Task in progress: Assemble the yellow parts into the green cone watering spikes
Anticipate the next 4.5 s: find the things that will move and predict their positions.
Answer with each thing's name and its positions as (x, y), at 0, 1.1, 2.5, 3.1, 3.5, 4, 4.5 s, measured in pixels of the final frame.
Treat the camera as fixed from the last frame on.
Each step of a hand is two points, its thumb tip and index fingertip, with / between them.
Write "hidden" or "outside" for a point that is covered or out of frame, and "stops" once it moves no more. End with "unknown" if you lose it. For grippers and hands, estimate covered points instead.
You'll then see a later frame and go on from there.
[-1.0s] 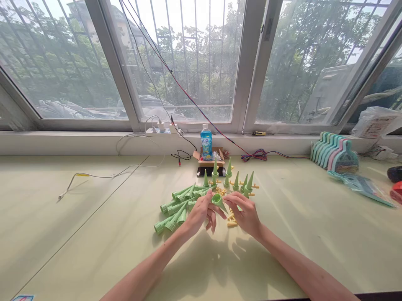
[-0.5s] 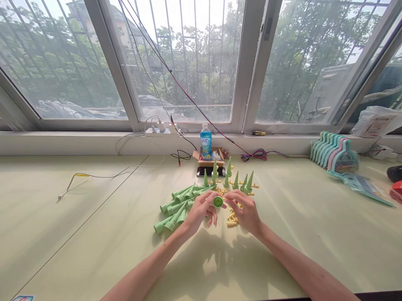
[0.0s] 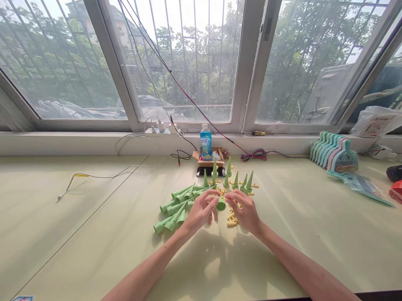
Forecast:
left hand: (220, 198)/(222, 195) (221, 203)/(221, 196) (220, 202)/(217, 208) (218, 201)/(220, 193) (218, 197)/(219, 194) (223, 206)/(220, 194) (224, 206)/(220, 193)

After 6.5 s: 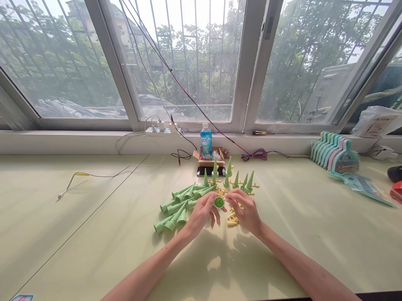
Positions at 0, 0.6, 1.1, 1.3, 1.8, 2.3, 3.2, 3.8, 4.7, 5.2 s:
left hand: (217, 194)/(225, 199) (222, 206)/(220, 190) (222, 202)/(222, 197) (222, 204)/(223, 200) (220, 205)/(224, 193) (214, 195)/(219, 196) (226, 207)/(220, 198) (211, 190)/(217, 199) (218, 196)/(223, 196) (224, 209)/(220, 192)

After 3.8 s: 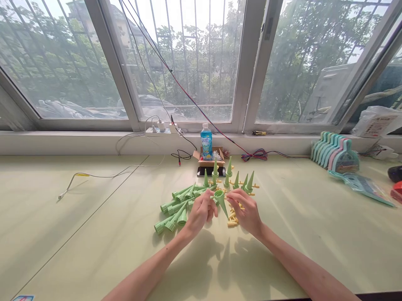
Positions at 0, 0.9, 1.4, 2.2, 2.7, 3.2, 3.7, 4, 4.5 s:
left hand: (211, 191)/(217, 199) (218, 196)/(223, 196) (224, 210)/(220, 193) (224, 206)/(221, 205) (222, 205)/(223, 201) (216, 198)/(220, 194) (222, 203)/(221, 194) (225, 209)/(218, 192) (222, 204)/(218, 190)

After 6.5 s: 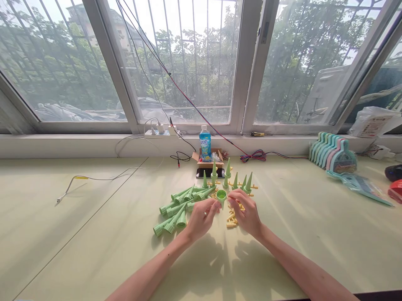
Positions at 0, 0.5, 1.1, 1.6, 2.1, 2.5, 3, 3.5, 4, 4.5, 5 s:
green cone watering spike: (221, 197) (219, 201) (220, 205) (222, 203) (220, 199) (220, 200) (221, 204) stops
left hand: (219, 202)/(220, 213) (213, 196)/(222, 216) (215, 199)/(213, 224) (220, 206)/(223, 206) (222, 210)/(221, 203) (221, 209)/(223, 203) (217, 208)/(225, 197) (217, 206)/(225, 196) (218, 199)/(219, 195) (221, 204)/(219, 197) (221, 207)/(220, 206)

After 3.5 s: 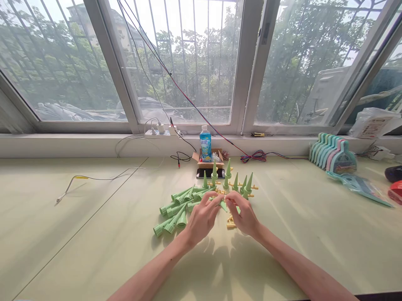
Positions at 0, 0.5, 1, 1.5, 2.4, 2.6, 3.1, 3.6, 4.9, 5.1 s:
left hand: (217, 206)/(225, 196) (218, 199)/(220, 195) (221, 204)/(219, 198) (221, 207)/(220, 206) (215, 194)/(221, 221) (215, 195)/(223, 221) (217, 197)/(228, 220) (218, 199)/(227, 217) (220, 207)/(224, 197) (221, 203)/(222, 195)

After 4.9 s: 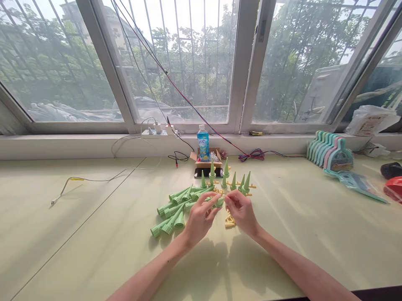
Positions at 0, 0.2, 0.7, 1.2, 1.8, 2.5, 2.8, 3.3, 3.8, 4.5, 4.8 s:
green cone watering spike: (219, 202) (221, 199) (219, 203) (222, 208) (221, 208) (216, 211) (215, 218) (215, 220) (215, 220) (217, 215) (216, 215)
left hand: (218, 207)/(223, 196) (220, 203)/(220, 194) (219, 198)/(222, 202) (222, 204)/(220, 198) (223, 205)/(220, 196) (220, 199)/(220, 196) (222, 202)/(224, 198) (223, 204)/(225, 200) (223, 204)/(225, 200) (223, 208)/(223, 202) (221, 212)/(224, 207)
right hand: (226, 198)/(227, 203) (228, 196)/(228, 201) (227, 200)/(225, 205) (226, 200)/(226, 206) (226, 198)/(226, 206) (223, 203)/(220, 204) (223, 205)/(221, 208) (224, 207)/(224, 212) (224, 208)/(223, 213) (230, 195)/(228, 198) (228, 196)/(227, 200)

